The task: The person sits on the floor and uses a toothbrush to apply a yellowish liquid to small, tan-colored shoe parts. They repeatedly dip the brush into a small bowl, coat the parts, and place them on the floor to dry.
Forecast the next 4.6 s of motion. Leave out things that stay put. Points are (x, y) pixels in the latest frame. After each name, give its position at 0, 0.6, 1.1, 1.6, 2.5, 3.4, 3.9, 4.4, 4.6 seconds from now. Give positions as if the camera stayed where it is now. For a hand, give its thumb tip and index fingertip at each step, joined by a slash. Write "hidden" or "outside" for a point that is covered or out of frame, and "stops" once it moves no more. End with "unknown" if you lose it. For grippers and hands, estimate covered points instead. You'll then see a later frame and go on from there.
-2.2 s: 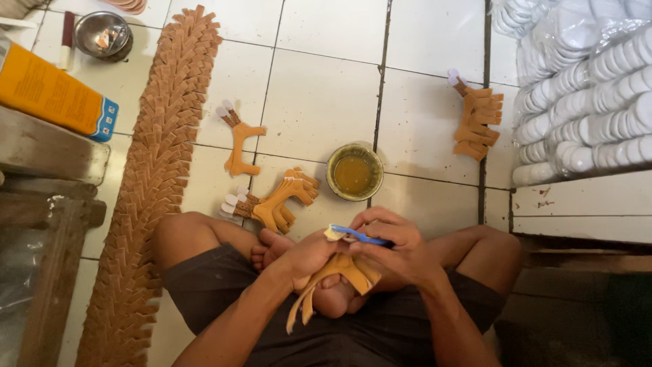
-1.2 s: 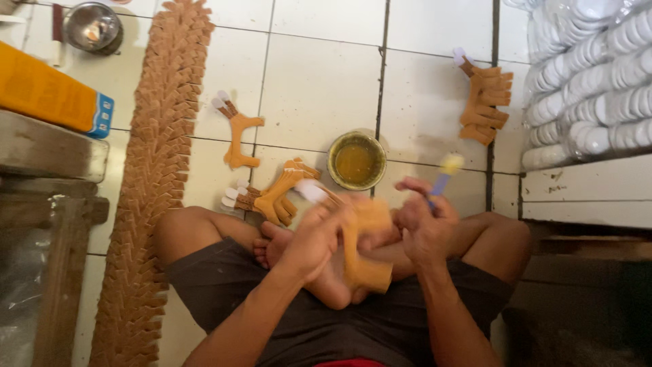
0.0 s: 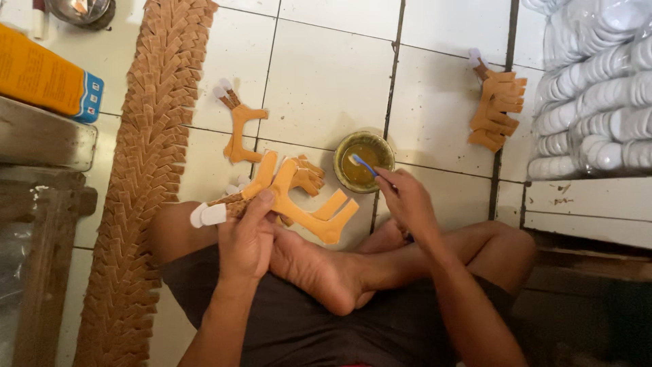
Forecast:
blue toothbrush: (373, 172) (485, 184) (407, 208) (408, 201) (414, 218) (387, 197) (394, 154) (390, 180) (399, 171)
pair of tan sandal straps with white tabs: (285, 204) (320, 223) (347, 253) (348, 259) (346, 244) (297, 191) (256, 197) (135, 252) (188, 223)
left hand: (266, 197)/(262, 180) (316, 214)/(319, 188) (352, 233)/(358, 209) (355, 239)/(364, 213) (347, 228)/(352, 198) (320, 215)/(320, 196) (306, 227)/(308, 210) (227, 257)/(223, 243) (258, 237)/(252, 214)
right hand: (378, 180)/(376, 169) (489, 206)/(490, 197) (421, 230)/(418, 209) (430, 220)/(427, 201) (428, 239)/(426, 222) (358, 212)/(358, 204) (411, 164)/(404, 159) (297, 210)/(295, 218) (278, 210)/(274, 224)

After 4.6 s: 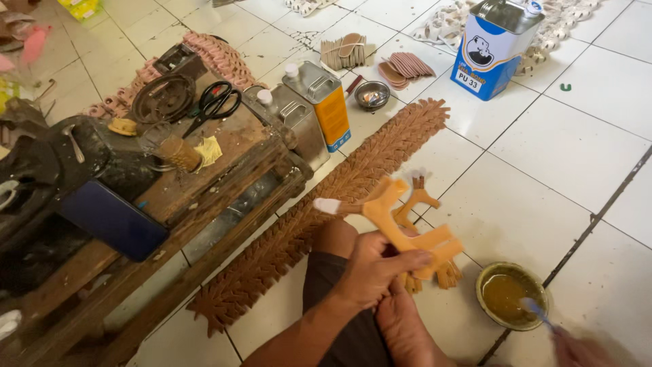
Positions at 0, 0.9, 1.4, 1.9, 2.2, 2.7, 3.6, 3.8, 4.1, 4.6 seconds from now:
blue toothbrush: (545, 320) (538, 305) (523, 320) (512, 312) (531, 317) (535, 337) (555, 316) (550, 322) (522, 295) (571, 311)
pair of tan sandal straps with white tabs: (388, 223) (402, 232) (429, 250) (438, 256) (439, 254) (430, 246) (435, 248) (418, 232) (418, 242) (483, 269)
left hand: (423, 258)/(424, 244) (429, 268)/(433, 251) (456, 295)/(462, 276) (463, 304)/(472, 287) (464, 304)/(472, 285) (459, 292)/(469, 274) (458, 289)/(466, 271) (446, 272)/(452, 257) (458, 280)/(463, 266) (513, 294)/(518, 287)
right hand: (406, 276)/(396, 283) (533, 314)/(527, 301) (532, 351)/(532, 329) (527, 347)/(529, 323) (540, 354)/(541, 331) (548, 362)/(548, 342) (566, 351)/(563, 331) (555, 348)/(550, 326) (500, 284)/(490, 270) (505, 276)/(496, 265)

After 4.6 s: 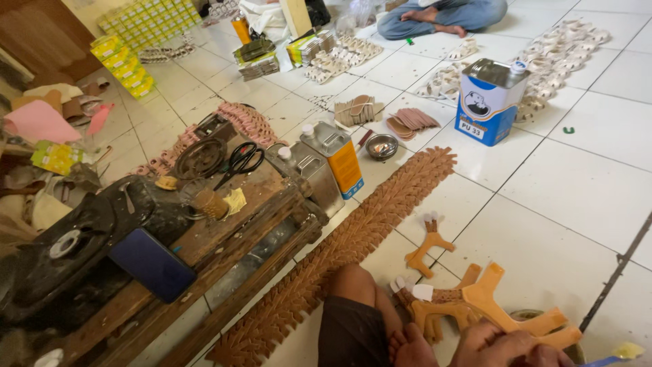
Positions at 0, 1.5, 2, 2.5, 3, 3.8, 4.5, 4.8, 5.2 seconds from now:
blue toothbrush: (605, 360) hidden outside outside outside outside outside stops
pair of tan sandal straps with white tabs: (494, 309) (585, 296) (598, 295) outside outside outside outside outside outside
left hand: (526, 334)/(533, 328) (587, 323)/(582, 305) (589, 322)/(583, 311) outside outside outside outside outside outside
right hand: (527, 320)/(517, 308) (650, 344)/(632, 331) outside outside outside outside outside outside outside

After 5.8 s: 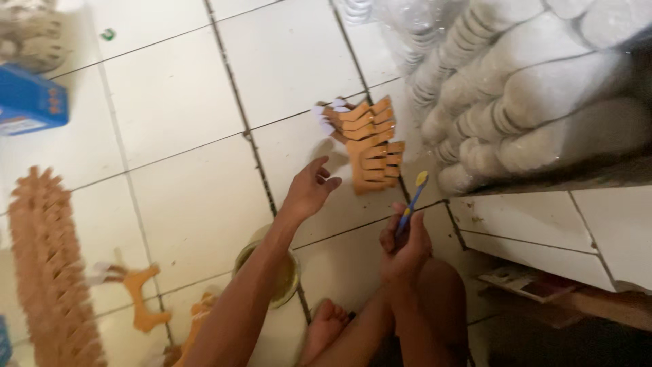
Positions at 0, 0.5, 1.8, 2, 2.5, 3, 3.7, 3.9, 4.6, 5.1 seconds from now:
blue toothbrush: (411, 205) (345, 220) (279, 306) (279, 317) (295, 331) (272, 281) (375, 289) outside outside outside
pair of tan sandal straps with white tabs: (137, 291) (137, 291) (157, 361) (185, 357) outside outside outside outside outside outside
left hand: (337, 181)/(325, 159) (160, 278)/(155, 264) outside/(169, 351) outside/(182, 356) outside outside outside outside outside outside
right hand: (424, 215)/(397, 208) (356, 222)/(340, 219) (262, 323)/(257, 307) (260, 336)/(258, 325) (270, 345)/(270, 346) (278, 288)/(273, 275) (389, 318)/(382, 296) outside outside outside

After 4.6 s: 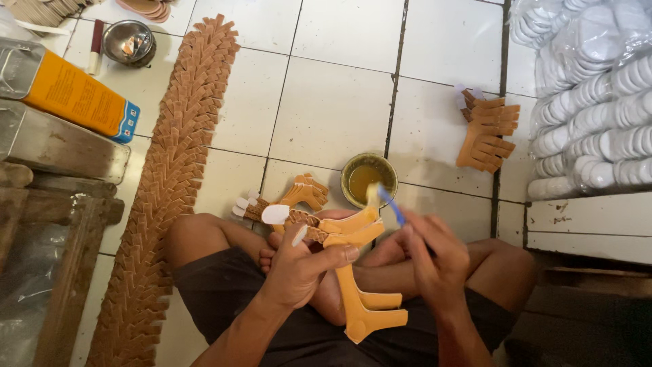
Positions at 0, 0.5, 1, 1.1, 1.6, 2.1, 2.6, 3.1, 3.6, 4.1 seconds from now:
blue toothbrush: (393, 207) (394, 225) (409, 219) (396, 228) (420, 220) (437, 213) (457, 197) (410, 220) (400, 218) (388, 227)
pair of tan sandal straps with white tabs: (343, 260) (339, 251) (337, 245) (339, 248) (334, 239) (321, 234) (313, 223) (330, 204) (317, 210) (308, 204)
left hand: (348, 252)/(355, 217) (343, 239)/(343, 196) (343, 235)/(342, 191) (347, 237)/(345, 194) (345, 227)/(342, 185) (337, 223)/(335, 182) (326, 212)/(322, 172) (363, 233)/(365, 213) (359, 243)/(365, 230) (344, 240)/(348, 217)
right hand: (414, 230)/(410, 210) (410, 245)/(406, 229) (416, 239)/(412, 222) (415, 239)/(412, 223) (438, 239)/(438, 223) (445, 228)/(445, 212) (454, 220)/(450, 204) (385, 233)/(386, 225) (378, 234)/(379, 224) (405, 242)/(398, 227)

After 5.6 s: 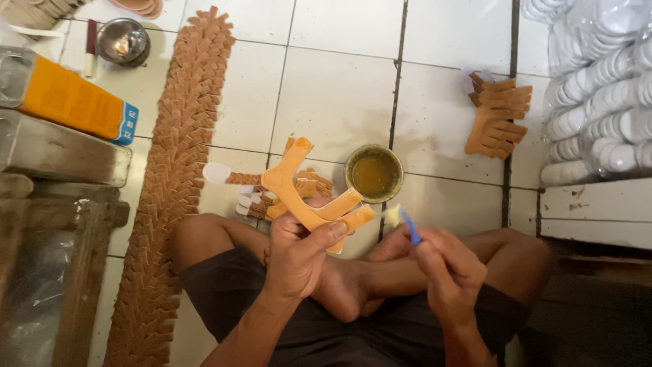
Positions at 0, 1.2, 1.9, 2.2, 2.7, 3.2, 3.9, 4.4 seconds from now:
blue toothbrush: (410, 225) (519, 194) (519, 193) (517, 191) (514, 191) (514, 189) (498, 181) (494, 181)
pair of tan sandal straps with white tabs: (288, 195) (478, 108) (485, 111) (475, 112) stops
left hand: (339, 227)/(339, 211) (469, 142)/(472, 124) (471, 117)/(460, 114) (463, 115)/(456, 122) (466, 111)/(463, 120) (466, 112)/(462, 119) (322, 139)/(319, 131) (295, 201)/(290, 191)
right hand: (418, 242)/(411, 228) (525, 203)/(511, 194) (524, 202)/(507, 194) (522, 200)/(504, 192) (519, 200)/(500, 193) (520, 198)/(501, 191) (504, 189)/(494, 187) (496, 190)/(488, 199)

